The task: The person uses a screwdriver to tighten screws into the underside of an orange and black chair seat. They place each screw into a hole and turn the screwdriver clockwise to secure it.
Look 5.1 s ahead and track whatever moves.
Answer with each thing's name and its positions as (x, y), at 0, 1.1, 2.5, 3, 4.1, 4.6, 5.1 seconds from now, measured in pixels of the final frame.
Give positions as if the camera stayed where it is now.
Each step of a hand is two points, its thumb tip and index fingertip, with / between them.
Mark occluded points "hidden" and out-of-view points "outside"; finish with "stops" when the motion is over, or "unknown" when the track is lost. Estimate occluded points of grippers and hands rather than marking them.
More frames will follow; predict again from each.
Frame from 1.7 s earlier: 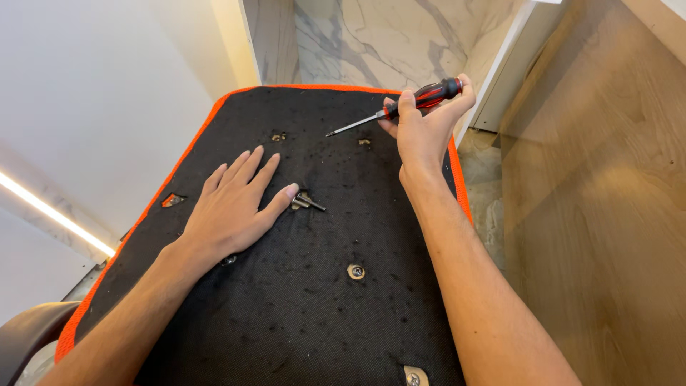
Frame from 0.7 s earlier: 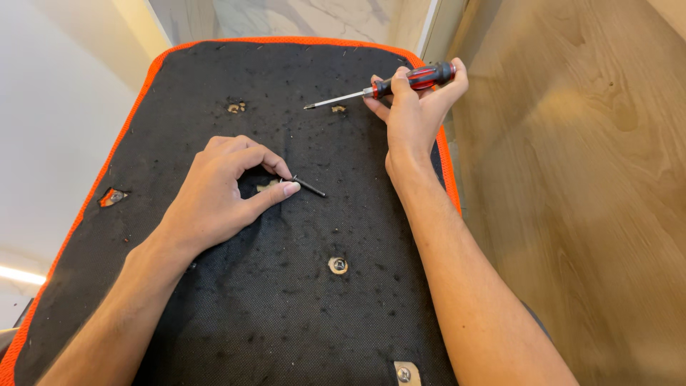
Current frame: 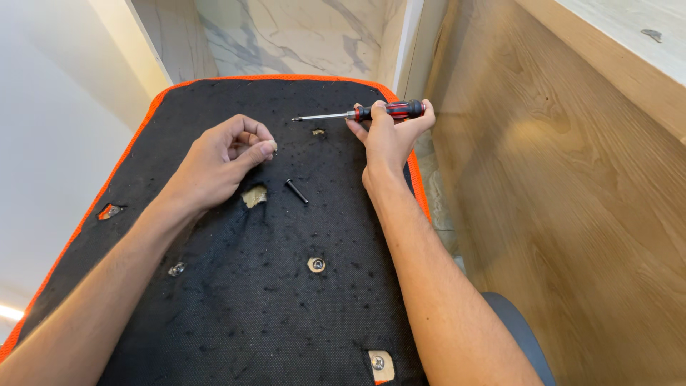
red and black screwdriver: (364, 113) (380, 105) (378, 105) (367, 103) (374, 111) (370, 94) (373, 91)
small metal screw: (274, 152) (280, 114) (306, 113) (300, 118) (308, 124) (312, 128) (313, 134)
left hand: (271, 144)/(270, 143) (294, 118)/(290, 103) (322, 132)/(303, 114) (303, 119)/(297, 115) (310, 130)/(305, 118) (312, 134)/(310, 122) (312, 144)/(308, 128)
right hand: (377, 105)/(423, 99) (399, 94)/(451, 93) (395, 95)/(441, 91) (386, 93)/(429, 90) (386, 100)/(446, 88) (368, 88)/(434, 49) (368, 86)/(426, 50)

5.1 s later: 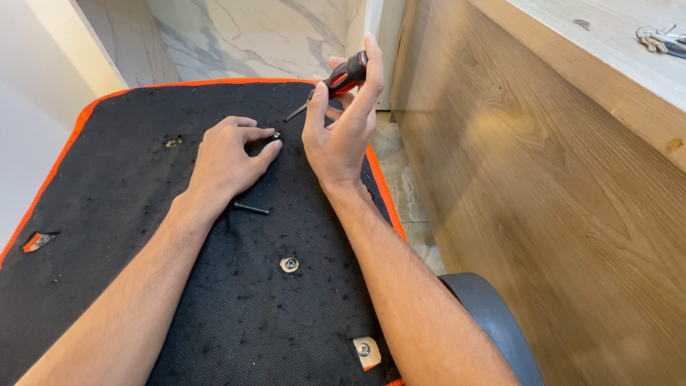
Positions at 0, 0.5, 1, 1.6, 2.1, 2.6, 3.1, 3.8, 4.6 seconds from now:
red and black screwdriver: (327, 88) (309, 88) (256, 34) (234, 40) (254, 47) (234, 40) (237, 43) (256, 52) (237, 43)
small metal screw: (277, 135) (275, 136) (275, 130) (268, 129) (261, 128) hidden hidden (264, 131) hidden
left hand: (277, 145)/(272, 129) (275, 145)/(269, 132) (272, 145)/(267, 131) (270, 148)/(259, 125) stops
right hand: (322, 84)/(372, 46) (299, 82)/(337, 36) (252, 40)/outside (230, 61)/outside (256, 64)/outside (239, 67)/outside (235, 60)/outside (248, 61)/outside (236, 63)/outside

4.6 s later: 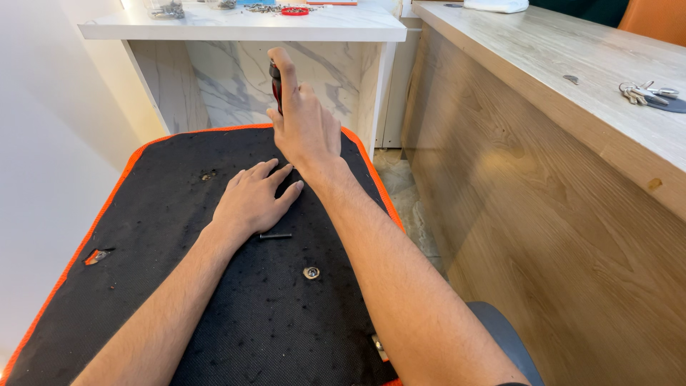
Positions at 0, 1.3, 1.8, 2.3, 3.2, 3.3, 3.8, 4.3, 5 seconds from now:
red and black screwdriver: (278, 96) (306, 108) (287, 91) (285, 92) (291, 93) (295, 89) (280, 89) (287, 85) (299, 93)
right hand: (274, 112)/(277, 55) (297, 111)/(315, 56) (283, 106)/(292, 45) (287, 114)/(287, 48) (285, 104)/(295, 48) (293, 105)/(303, 37) (275, 106)/(284, 53) (285, 110)/(292, 43) (294, 109)/(308, 44)

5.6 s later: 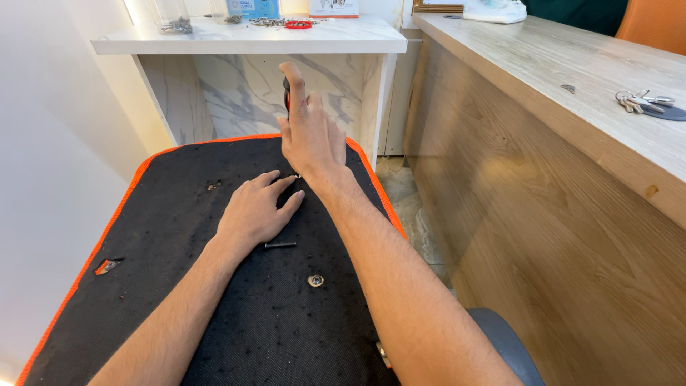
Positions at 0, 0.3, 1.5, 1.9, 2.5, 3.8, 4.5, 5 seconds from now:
red and black screwdriver: (287, 105) (288, 106) (297, 103) (301, 105) (284, 102) (294, 108) (292, 105) (288, 104)
right hand: (283, 120)/(287, 64) (284, 118)/(290, 63) (298, 121)/(305, 61) (300, 123)/(311, 62) (283, 122)/(287, 67) (293, 125)/(299, 73) (293, 125)/(299, 70) (287, 123)/(294, 70)

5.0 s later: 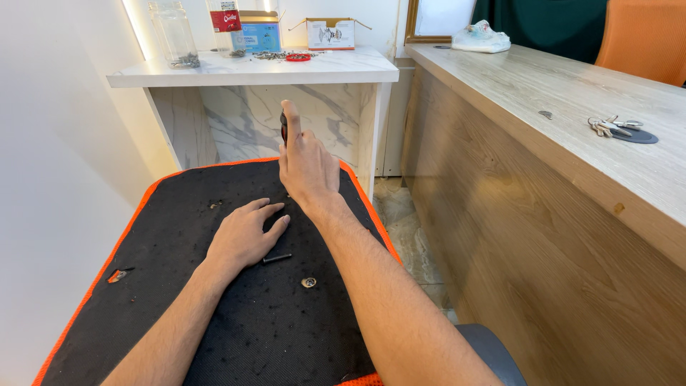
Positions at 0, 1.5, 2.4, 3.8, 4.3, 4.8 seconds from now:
right hand: (283, 149)/(289, 101) (282, 148)/(289, 100) (281, 153)/(282, 106) (289, 153)/(295, 105) (291, 156)/(297, 109) (282, 160)/(277, 111)

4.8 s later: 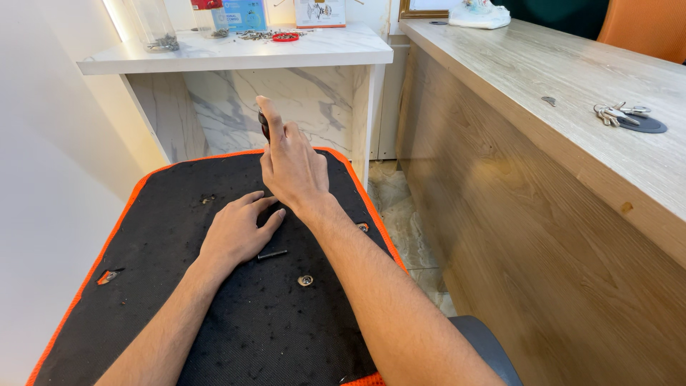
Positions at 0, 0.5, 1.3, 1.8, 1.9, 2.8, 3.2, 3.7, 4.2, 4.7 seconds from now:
red and black screwdriver: (266, 130) (270, 124) (280, 126) (288, 123) (291, 127) (284, 125) (274, 128) (266, 125) (282, 121) (271, 120)
right hand: (271, 148)/(263, 96) (272, 141)/(270, 87) (280, 144)/(281, 89) (288, 141)/(294, 89) (283, 137)/(296, 89) (282, 141)/(290, 86) (275, 145)/(276, 88) (264, 142)/(263, 92) (277, 131)/(285, 82) (271, 133)/(268, 79)

